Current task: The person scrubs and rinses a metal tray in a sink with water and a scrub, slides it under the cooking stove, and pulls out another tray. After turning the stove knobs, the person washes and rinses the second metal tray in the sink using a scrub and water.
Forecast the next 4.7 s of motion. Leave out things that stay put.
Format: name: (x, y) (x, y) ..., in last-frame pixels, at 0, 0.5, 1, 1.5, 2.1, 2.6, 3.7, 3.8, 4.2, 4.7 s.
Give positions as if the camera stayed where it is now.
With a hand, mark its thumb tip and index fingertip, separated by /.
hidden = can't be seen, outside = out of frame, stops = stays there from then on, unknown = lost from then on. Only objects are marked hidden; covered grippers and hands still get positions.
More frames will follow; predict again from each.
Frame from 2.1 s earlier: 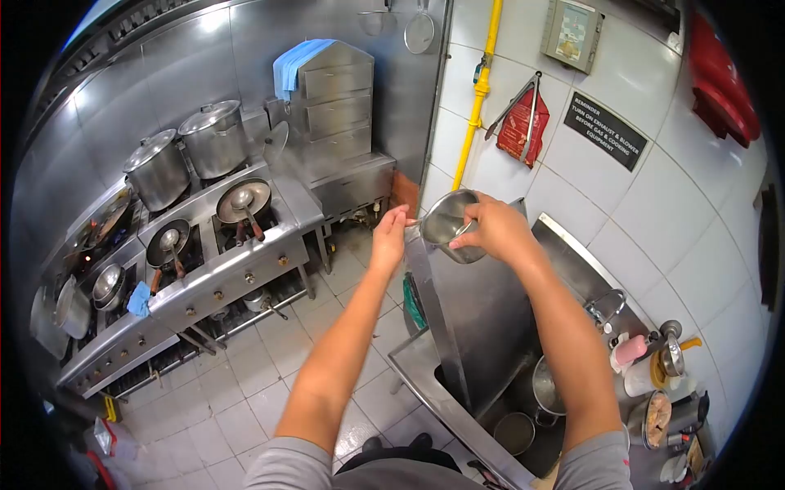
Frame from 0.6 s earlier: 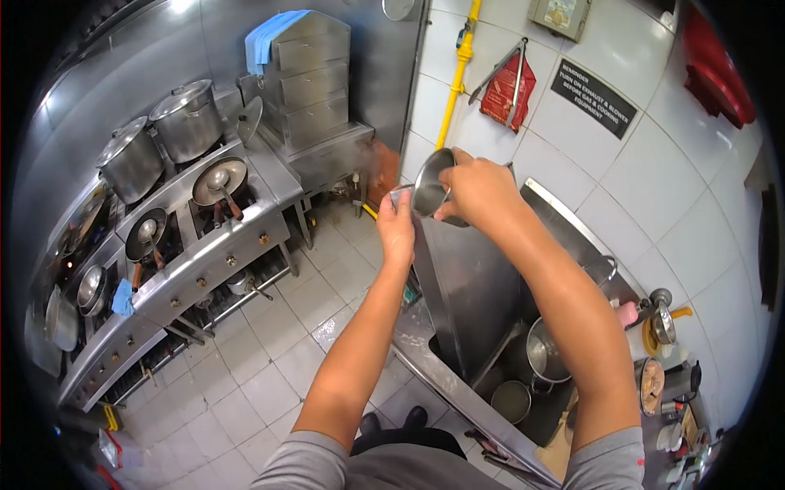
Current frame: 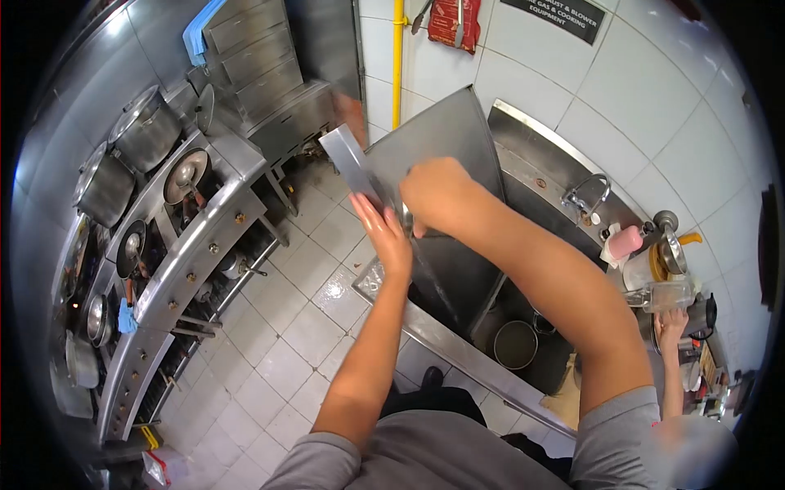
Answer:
large rectangular steel tray: (439, 233) (438, 200) (447, 203) (480, 210) (435, 196) (429, 194) (451, 210) (446, 203) (446, 212) (453, 194)
small steel cup: (412, 208) (506, 268) (558, 295) (538, 287) stops
blue-green scrub pad: hidden hidden (619, 351) (627, 351) (399, 234) (342, 181) (420, 288) (453, 322) (468, 350) (462, 313)
left hand: (391, 207)/(359, 192) (431, 268)/(439, 251) (469, 318)/(477, 311) (396, 211)/(395, 194) (354, 214)/(360, 210) (352, 214)/(360, 211) (367, 159)/(332, 161) (367, 161)/(330, 163) (365, 165)/(330, 168) (369, 166)/(338, 164)
right hand: (426, 226)/(425, 199) (517, 268)/(526, 254) (583, 303)/(593, 293) (621, 358)/(631, 348) (386, 245)/(396, 218) (355, 180)/(334, 174) (432, 291)/(428, 288) (455, 325)/(451, 324) (469, 347)/(471, 343) (463, 314)/(471, 302)

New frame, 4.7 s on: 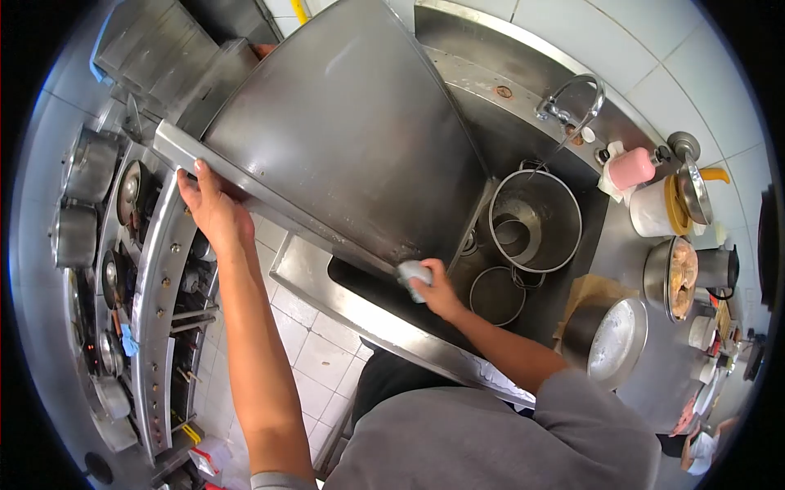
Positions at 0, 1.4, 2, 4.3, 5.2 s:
large rectangular steel tray: (343, 141) (324, 180) (297, 205) hidden (398, 177)
left hand: (200, 161)/(186, 163) (228, 158)/(172, 179) (224, 168)/(171, 189) (356, 335)/(369, 330) (398, 287)/(409, 286)
right hand: (413, 278)/(423, 261) (426, 287)/(429, 277) (430, 278)/(432, 268) (345, 438)/(353, 430) (342, 416)/(349, 406)

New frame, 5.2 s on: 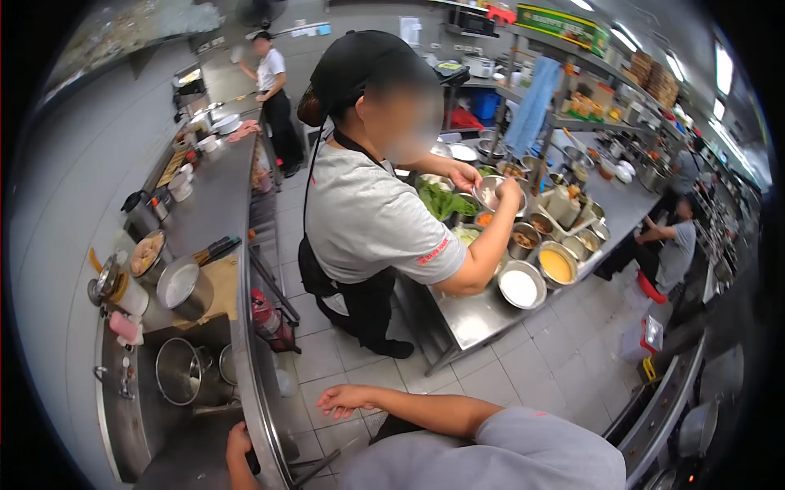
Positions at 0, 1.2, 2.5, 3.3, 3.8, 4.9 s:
large rectangular steel tray: (190, 459) outside outside (210, 484) outside outside
small steel cup: hidden (184, 370) (176, 388) (131, 470) (178, 458) outside
left hand: (252, 430)/(249, 424) (215, 435)/(217, 432) (218, 432)/(217, 432) outside (212, 441)/(208, 441) (435, 447)/(431, 452)
right hand: (322, 403)/(319, 403) (186, 360)/(183, 357) (183, 386)/(175, 376) (133, 455)/(123, 458) (178, 440)/(167, 448) outside

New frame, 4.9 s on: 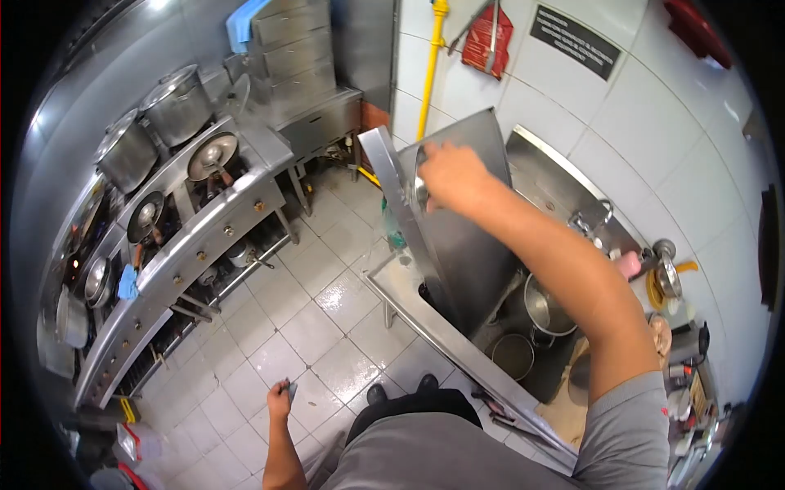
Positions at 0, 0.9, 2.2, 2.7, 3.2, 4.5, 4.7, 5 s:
small steel cup: (422, 179) (534, 303) (483, 245) (546, 301) stops
blue-green scrub pad: (291, 391) (300, 402) (310, 392) (354, 357) (627, 382) hidden hidden (620, 362)
left hand: (285, 388)/(288, 380) (298, 400)/(299, 387) (309, 385)/(311, 372) (348, 353)/(356, 334) (614, 385)/(626, 385) (600, 225)/(601, 226) (596, 234)/(598, 233) (561, 198)/(564, 192)
right hand: (438, 201)/(435, 177) (534, 307)/(536, 305) (490, 239)/(508, 229) (550, 303)/(557, 306) (543, 326)/(553, 314) (587, 240)/(591, 237) (580, 238)/(580, 235) (588, 224)/(583, 226)

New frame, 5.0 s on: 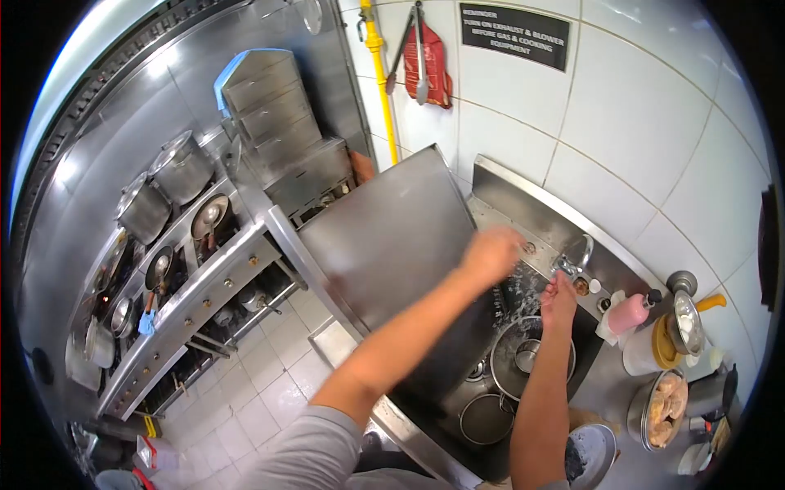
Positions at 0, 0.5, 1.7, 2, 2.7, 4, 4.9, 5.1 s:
large rectangular steel tray: (392, 263) (415, 269) (231, 284) (244, 353) (264, 384) (274, 347) stops
left hand: (508, 248)/(516, 239) (357, 194)/(348, 194) (118, 390)/(121, 391) (176, 439)/(181, 442) (190, 434)/(195, 440) (200, 361)/(202, 365) stops
right hand: (566, 270)/(559, 274) (464, 321)/(466, 315) (379, 309)/(386, 303) (282, 311)/(292, 301) (271, 324)/(277, 318) (296, 297)/(302, 304) stops

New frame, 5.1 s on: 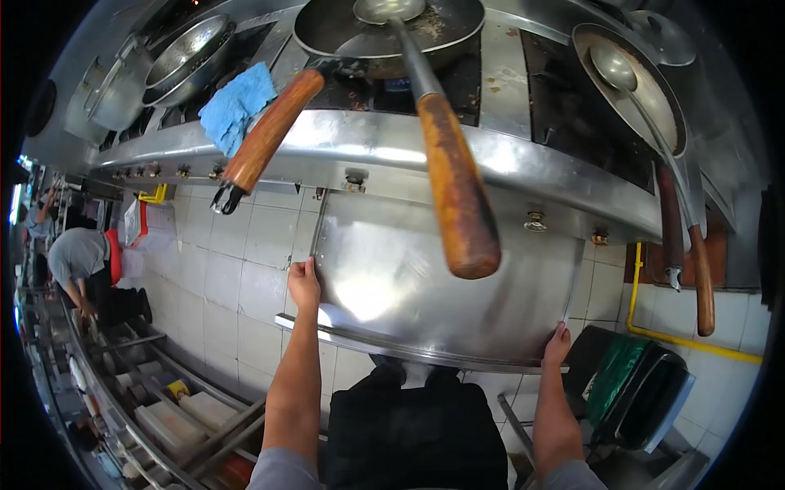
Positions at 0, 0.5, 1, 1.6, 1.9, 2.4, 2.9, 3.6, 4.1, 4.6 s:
large rectangular steel tray: (439, 282) (453, 260) (456, 249) (461, 222) hidden hidden hidden hidden hidden hidden
left hand: (309, 255)/(309, 265) (319, 206)/(318, 212) (377, 274)/(391, 264) (403, 202)/(401, 204) (378, 299)/(366, 289) (300, 473)/(298, 471) (274, 465)/(279, 461) (183, 387)/(189, 388) (117, 266)/(129, 267) (155, 188)/(166, 191)
right hand: (563, 319)/(556, 327) (580, 266)/(575, 274) (582, 249)/(580, 253) (548, 244)/(548, 231) (531, 279)/(523, 279) (449, 316)/(448, 314) (336, 289)/(335, 282) (212, 251)/(218, 251) (204, 220)/(213, 217) (175, 272)/(190, 268)

